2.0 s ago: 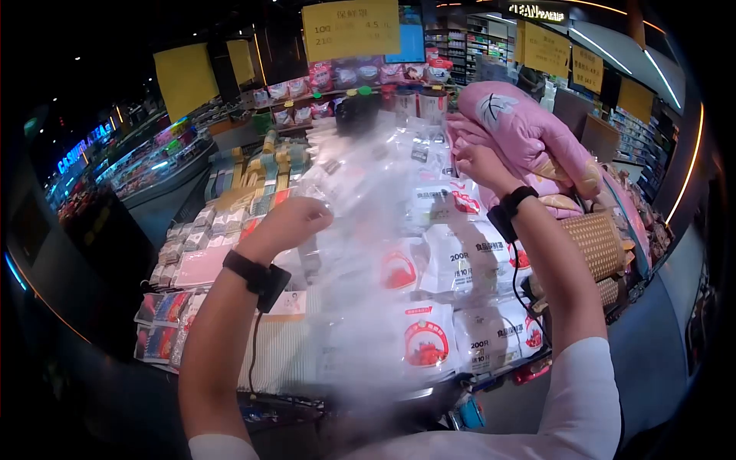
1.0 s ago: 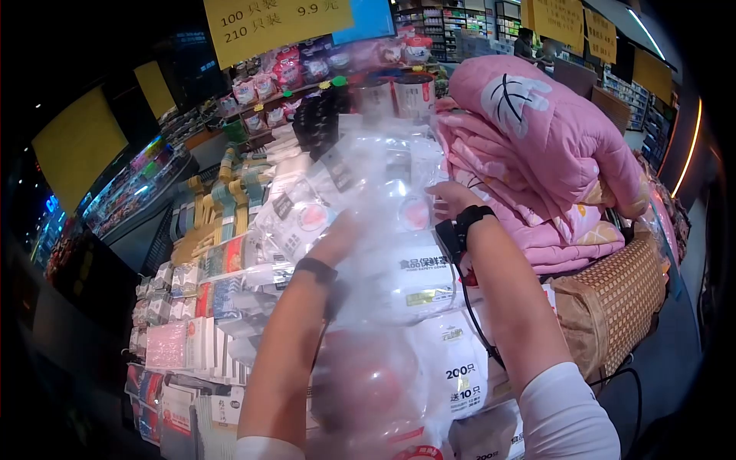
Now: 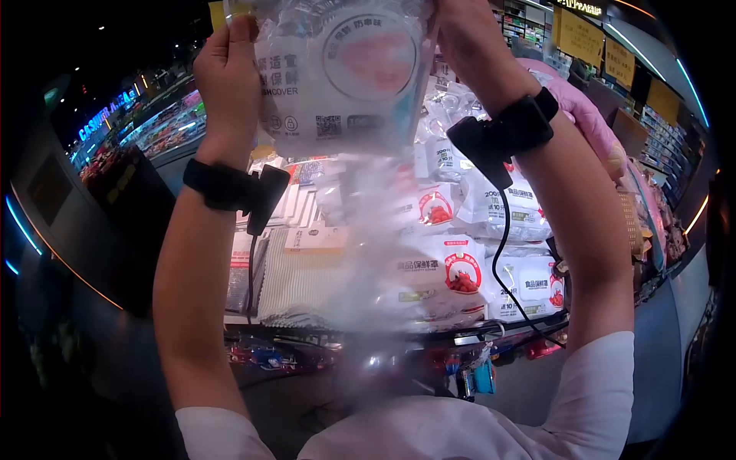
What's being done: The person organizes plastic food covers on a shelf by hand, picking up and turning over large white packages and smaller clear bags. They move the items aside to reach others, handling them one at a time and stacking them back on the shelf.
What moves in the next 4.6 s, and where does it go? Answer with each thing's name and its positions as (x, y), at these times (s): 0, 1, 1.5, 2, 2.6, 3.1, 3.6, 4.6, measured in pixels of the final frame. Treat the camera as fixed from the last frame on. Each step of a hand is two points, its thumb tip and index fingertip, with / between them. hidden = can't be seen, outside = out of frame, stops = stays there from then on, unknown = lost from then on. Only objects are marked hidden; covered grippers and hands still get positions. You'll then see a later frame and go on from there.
small clear bag of food covers: (339, 69) (339, 176) (360, 191) (353, 205) (347, 184) (350, 212) (344, 192) (345, 200)
left hand: (242, 22)/(261, 28) (310, 196)/(312, 194) (354, 219)/(348, 223) (331, 235)/(329, 236) (334, 204)/(337, 201) (336, 237)/(328, 237) (325, 214)/(317, 220) (349, 235)/(341, 240)
right hand: outside (366, 170)/(374, 174) (392, 186)/(399, 188) (398, 210)/(392, 203) (372, 187)/(375, 186) (388, 223)/(380, 226) (392, 186)/(402, 187) (356, 213)/(367, 212)

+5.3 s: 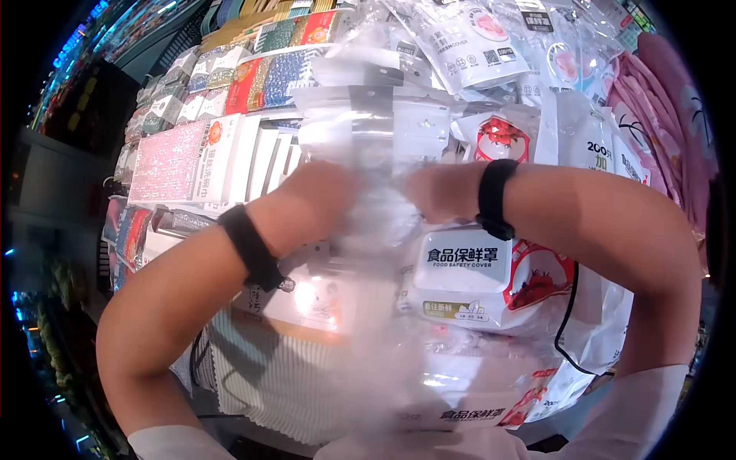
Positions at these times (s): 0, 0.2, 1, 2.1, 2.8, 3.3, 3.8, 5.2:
small clear bag of food covers: (469, 40) (469, 40) (469, 40) (469, 40) (461, 35) (412, 25) (412, 33) (420, 89)
left hand: (348, 227)/(358, 191) (363, 240)/(371, 207) (358, 213)/(373, 161) (363, 109)/(397, 85) (386, 122)/(420, 82) (381, 148)/(411, 120) (361, 62)/(337, 64) (373, 85)/(405, 65)
right hand: (425, 213)/(402, 194) (436, 223)/(430, 200) (421, 203)/(422, 194) (425, 107)/(429, 104) (462, 11)/outside (457, 55)/(451, 44) (426, 82)/(432, 65) (432, 37)/(428, 47)

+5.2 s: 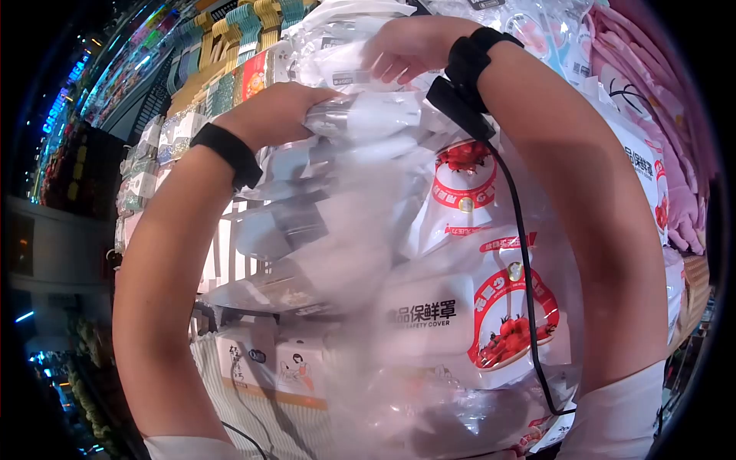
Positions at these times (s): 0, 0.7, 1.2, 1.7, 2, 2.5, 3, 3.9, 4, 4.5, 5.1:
small clear bag of food covers: (362, 121) (364, 148) (363, 106) (360, 118) (352, 125) (345, 137) (316, 147) (307, 118) (312, 112) (315, 120) (334, 110)
left hand: (308, 132)/(338, 98) (336, 152)/(351, 132) (330, 119)/(348, 72) (350, 111)/(349, 83) (332, 105)/(323, 63) (333, 161)/(323, 135) (276, 328)/(290, 207) (340, 234)/(348, 150) (341, 218)/(367, 155) (327, 212)/(335, 171) (313, 340)/(298, 260)
right hand: (357, 58)/(363, 67) (357, 130)/(376, 120) (353, 69)/(363, 40) (382, 95)/(374, 67) (349, 98)/(341, 70) (385, 150)/(382, 128) (324, 147)/(327, 123) (382, 141)/(372, 102) (381, 139)/(372, 114) (380, 125)/(374, 109) (417, 76)/(408, 76)

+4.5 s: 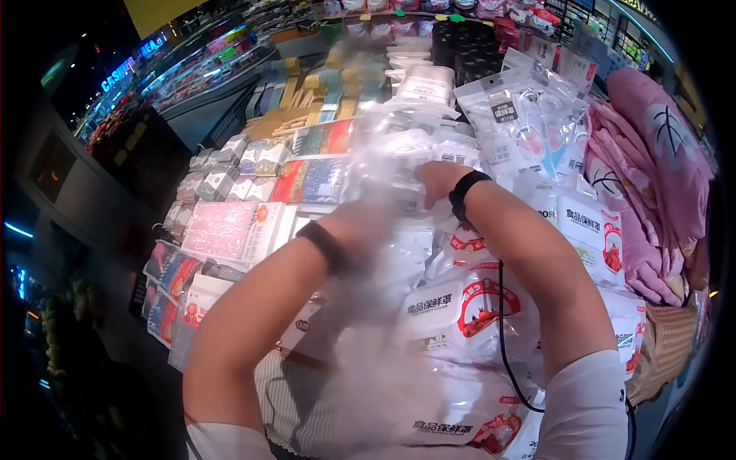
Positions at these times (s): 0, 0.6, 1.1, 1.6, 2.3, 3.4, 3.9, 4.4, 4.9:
small clear bag of food covers: (389, 182) (402, 179) (383, 185) (383, 168) (387, 193) (404, 197) (407, 179) stops
left hand: (386, 236)/(394, 215) (364, 303)/(373, 250) (359, 325)/(368, 308) (361, 190)/(369, 174) (369, 248)/(379, 236) (375, 213)/(375, 202) (366, 144)/(371, 128) (384, 183)/(387, 178) (357, 174)/(361, 157)
right hand: (424, 195)/(422, 183) (452, 168)/(447, 167) (395, 213)/(407, 209) (383, 179)/(391, 175) (380, 224)/(392, 210) (410, 188)/(420, 188) (421, 148)/(438, 155) (419, 168)/(409, 145) (403, 153)/(410, 143)

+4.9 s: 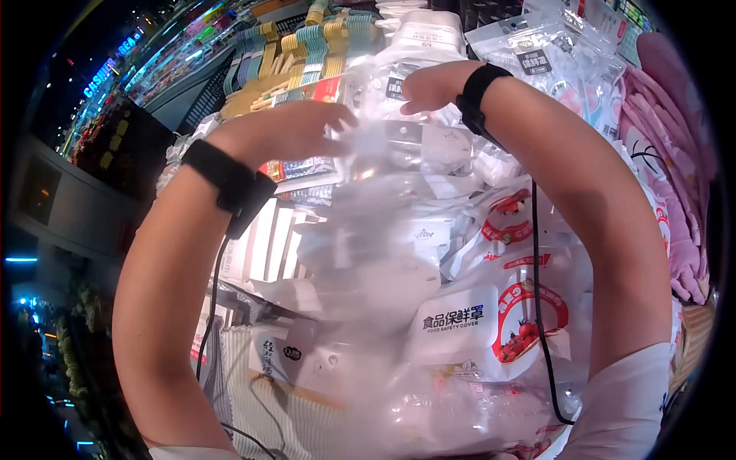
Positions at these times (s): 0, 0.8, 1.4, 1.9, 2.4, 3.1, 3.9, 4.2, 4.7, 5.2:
small clear bag of food covers: (408, 147) (407, 143) (426, 137) stops
large white food cover package: (483, 322) (483, 322) (475, 432) (474, 432) (468, 426) outside outside outside outside (479, 339)
left hand: (345, 150)/(350, 124) (370, 305)/(387, 225) outside/(394, 451) outside/(446, 450) outside/(433, 437) outside outside outside outside/(284, 456) (415, 361)/(400, 301)
right hand: (407, 114)/(416, 100) (472, 177)/(473, 163) outside/(532, 455) outside/(531, 425) (577, 300)/(580, 289) unknown

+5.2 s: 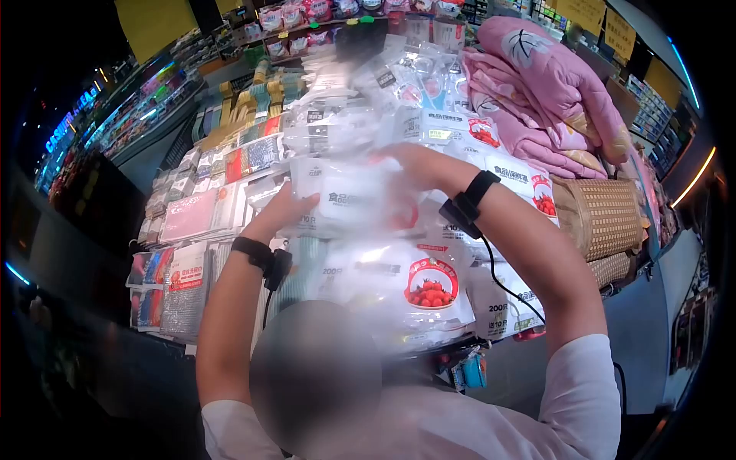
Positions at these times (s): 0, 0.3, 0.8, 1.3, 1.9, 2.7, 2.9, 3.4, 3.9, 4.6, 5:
large white food cover package: (357, 198) (358, 209) (376, 207) (376, 211) (373, 214) (373, 214) (373, 214) (382, 205) (372, 213) stops
left hand: (319, 196)/(311, 183) (332, 214)/(323, 203) (357, 199)/(350, 165) (355, 218)/(340, 185) (387, 339)/(364, 280) (389, 341)/(371, 298) (381, 327)/(357, 282) (333, 204)/(308, 203) (358, 230)/(329, 200) (339, 137)/(330, 129) (318, 162)/(313, 156)
right hand: (389, 187)/(379, 159) (396, 232)/(383, 180) (402, 322)/(376, 288) (426, 321)/(388, 295) (437, 329)/(430, 278) (430, 359)/(444, 325) (436, 376)/(447, 339) (393, 219)/(390, 204) (371, 241)/(381, 197) (435, 86)/(441, 83) (406, 65)/(411, 69)

